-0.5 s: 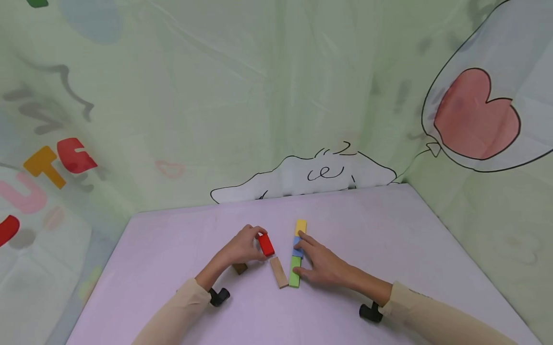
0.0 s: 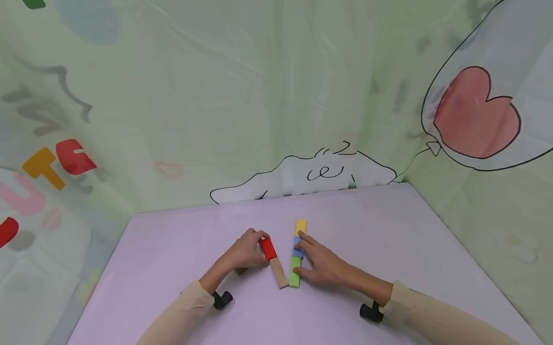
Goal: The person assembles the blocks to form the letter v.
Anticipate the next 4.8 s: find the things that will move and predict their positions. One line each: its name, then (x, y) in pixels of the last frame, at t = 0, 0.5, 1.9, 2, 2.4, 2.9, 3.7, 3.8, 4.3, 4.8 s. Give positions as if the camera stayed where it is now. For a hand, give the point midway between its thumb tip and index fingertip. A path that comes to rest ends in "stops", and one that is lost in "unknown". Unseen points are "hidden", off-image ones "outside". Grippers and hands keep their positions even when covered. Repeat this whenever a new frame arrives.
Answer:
left hand: (282, 250) (282, 250) (276, 244) (274, 245) (264, 249) (255, 255) (252, 263) stops

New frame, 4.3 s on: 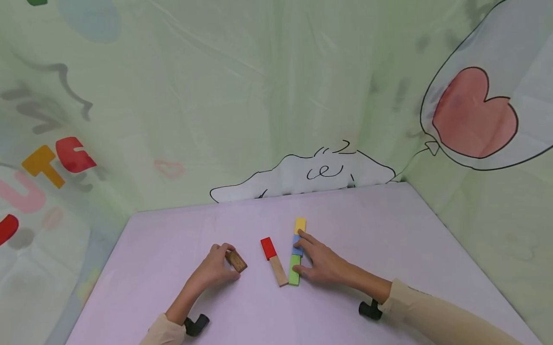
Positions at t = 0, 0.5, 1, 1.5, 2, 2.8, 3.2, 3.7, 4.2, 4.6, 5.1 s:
dark brown wooden block: (236, 261) (236, 260) (233, 249) (234, 243) (242, 238) (255, 228) (258, 229) stops
left hand: (250, 262) (250, 263) (247, 251) (248, 245) (256, 240) (268, 230) stops

